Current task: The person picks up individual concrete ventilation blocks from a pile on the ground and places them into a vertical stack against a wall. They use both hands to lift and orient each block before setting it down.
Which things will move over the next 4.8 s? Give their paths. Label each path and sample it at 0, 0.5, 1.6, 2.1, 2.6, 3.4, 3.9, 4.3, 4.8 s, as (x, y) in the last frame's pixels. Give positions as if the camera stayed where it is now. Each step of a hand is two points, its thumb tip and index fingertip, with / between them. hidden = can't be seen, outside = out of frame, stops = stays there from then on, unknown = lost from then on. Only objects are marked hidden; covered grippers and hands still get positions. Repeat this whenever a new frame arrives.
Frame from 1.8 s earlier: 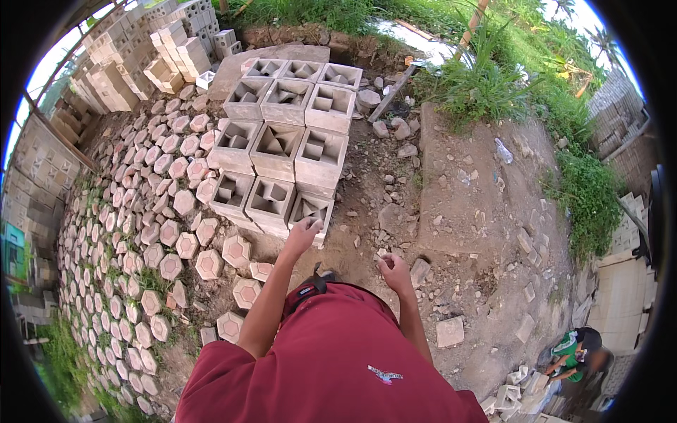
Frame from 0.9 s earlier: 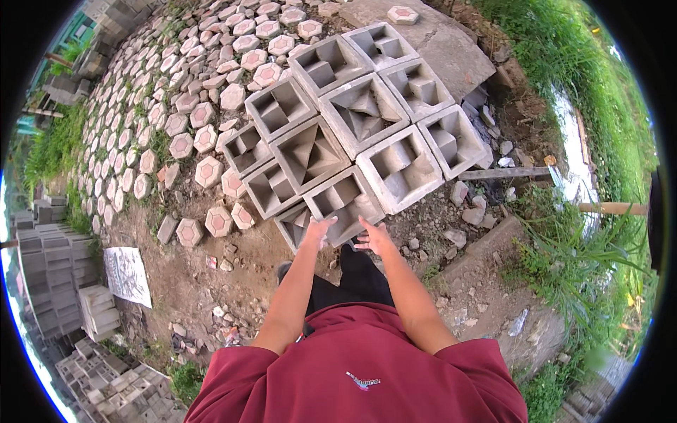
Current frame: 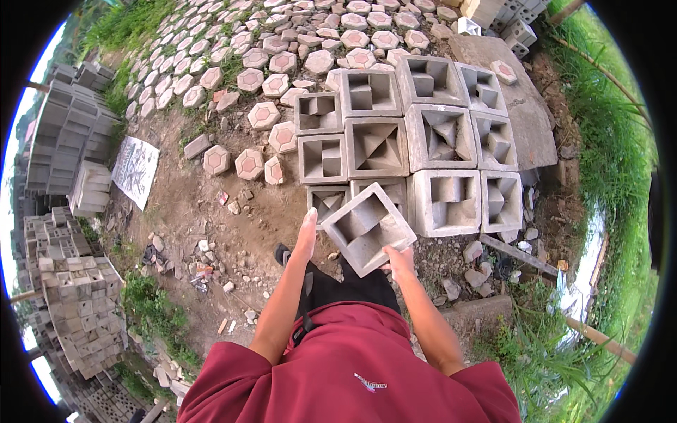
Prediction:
gray concrete ventilation block with curved inserts: (368, 229) (285, 260) (169, 205) (142, 143) (121, 90) (142, 16) (139, 5) (134, 4) outside
left hand: (310, 210)/(317, 211) (249, 244)/(267, 242) (136, 216)/(150, 208) (114, 156)/(128, 148) (97, 103)/(110, 97) (121, 29)/(131, 26) (119, 16)/(128, 13) (116, 12)/(126, 9) outside
right hand: (385, 248)/(390, 240) (307, 261)/(312, 252) (192, 174)/(190, 177) (159, 109)/(156, 116) (139, 62)/(136, 69) outside/(156, 2) outside outside outside

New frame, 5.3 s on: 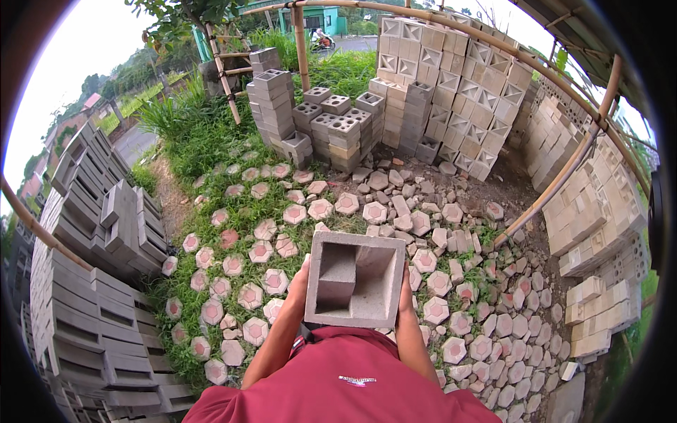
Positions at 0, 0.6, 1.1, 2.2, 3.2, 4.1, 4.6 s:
gray concrete ventilation block with curved inserts: (354, 280) (372, 203) (368, 170) (405, 133) (428, 145) stops
left hand: (306, 258)/(324, 264) (339, 182)/(350, 191) (340, 156)/(350, 166) (387, 135)/(391, 143) (409, 147)/(415, 151) (416, 145)/(418, 145) (417, 145)/(419, 147)
right hand: (407, 266)/(389, 257) (412, 197)/(399, 196) (404, 170)/(393, 175) (413, 139)/(413, 142) (434, 152)/(434, 154) (435, 148)/(435, 149) (434, 145)/(436, 150)

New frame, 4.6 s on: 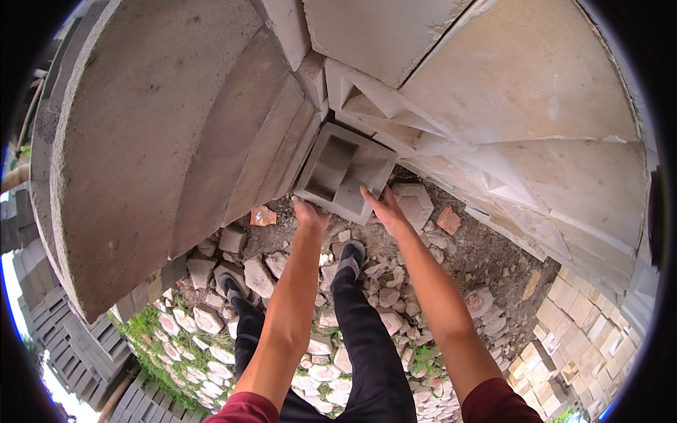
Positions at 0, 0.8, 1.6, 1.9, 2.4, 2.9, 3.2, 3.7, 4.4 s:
left hand: (298, 190)/(312, 179) (296, 197)/(314, 194) (323, 195)/(326, 195) (315, 200)/(314, 198) (275, 288)/(280, 278) (234, 354)/(236, 345) (219, 397)/(216, 390) outside outside
right hand: (360, 196)/(371, 187) (355, 206)/(364, 194) (363, 203)/(375, 194) (357, 206)/(365, 199) (307, 287)/(306, 267) (243, 344)/(239, 331) (211, 386)/(207, 377) outside outside

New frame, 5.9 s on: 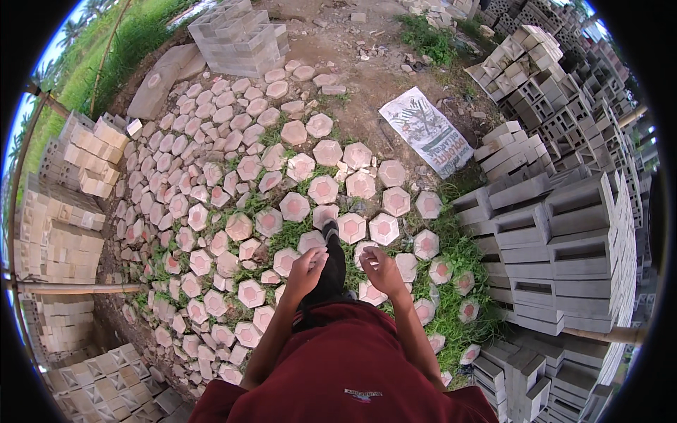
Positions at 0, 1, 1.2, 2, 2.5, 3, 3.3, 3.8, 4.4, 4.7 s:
gray concrete ventilation block with triangular inserts: (257, 34) (257, 34) (257, 34) (257, 34) (257, 34) (257, 34) (257, 34) (257, 34) (257, 34) (243, 36)
left hand: (324, 256)/(324, 250) (320, 95)/(321, 99) (322, 68)/(324, 73) (320, 20)/(320, 24) (302, 1)/(303, 4) (279, 7)/(280, 10) (269, 1)/(270, 3) (249, 2)/(252, 3) (241, 13)/(243, 17) (244, 20)/(247, 29)
right hand: (364, 260)/(367, 251) (357, 86)/(359, 91) (358, 56)/(360, 60) (354, 17)/(354, 22) outside outside outside outside (250, 6)/(252, 6) (246, 15)/(248, 12)

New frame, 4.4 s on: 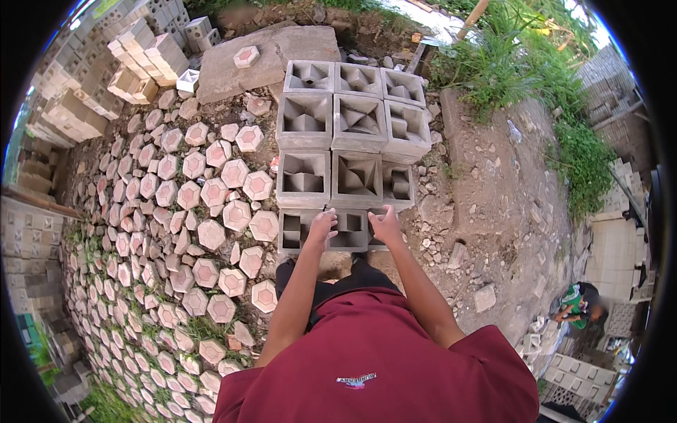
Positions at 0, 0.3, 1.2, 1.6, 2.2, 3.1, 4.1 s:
gray concrete ventilation block with triangular inserts: (357, 177) (353, 178) (372, 226) (346, 264) (258, 294) (138, 340) (98, 362)
left hand: (333, 208)/(334, 211) (344, 200)/(336, 211) (346, 241)/(355, 242) (316, 302)/(328, 287) (246, 350)/(248, 333) (137, 385)/(135, 371) (100, 397)/(99, 386)
right hand: (370, 214)/(384, 208) (369, 187)/(389, 178) (399, 232)/(396, 221) (368, 226)/(363, 226) (238, 260)/(242, 270) (98, 318)/(112, 325) (70, 348)/(79, 352)

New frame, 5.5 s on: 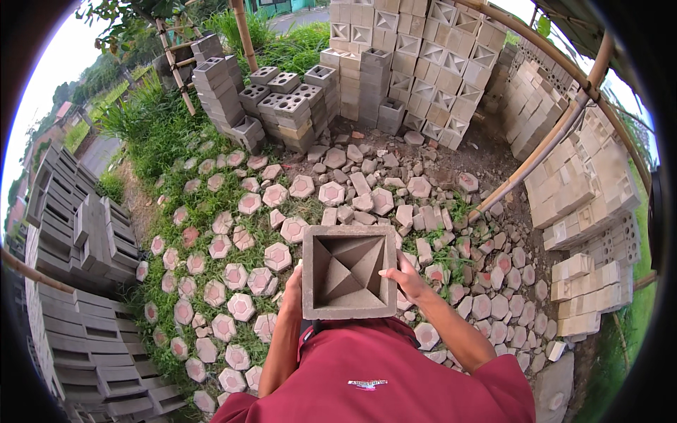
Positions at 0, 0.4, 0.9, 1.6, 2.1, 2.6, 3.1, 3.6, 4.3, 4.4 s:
gray concrete ventilation block with triangular inserts: (349, 272) (321, 176) (347, 122) (355, 108) (348, 106) (370, 95) (394, 96) (392, 93) (392, 84) (392, 84)
left hand: (299, 264)/(315, 260) (293, 175)/(308, 180) (322, 126)/(332, 132) (337, 123)/(342, 131) (320, 126)/(332, 133) (348, 116)/(356, 117) (377, 112)/(382, 112) (376, 106)/(380, 106) (376, 103)/(374, 108) (373, 105)/(371, 110)
right hand: (384, 272)/(383, 248) (352, 207)/(356, 190) (371, 155)/(371, 149) (375, 140)/(375, 140) (362, 131)/(367, 134) (379, 118)/(384, 120) (402, 113)/(405, 115) (399, 109)/(403, 109) (394, 98)/(398, 95) (391, 99)/(393, 96)

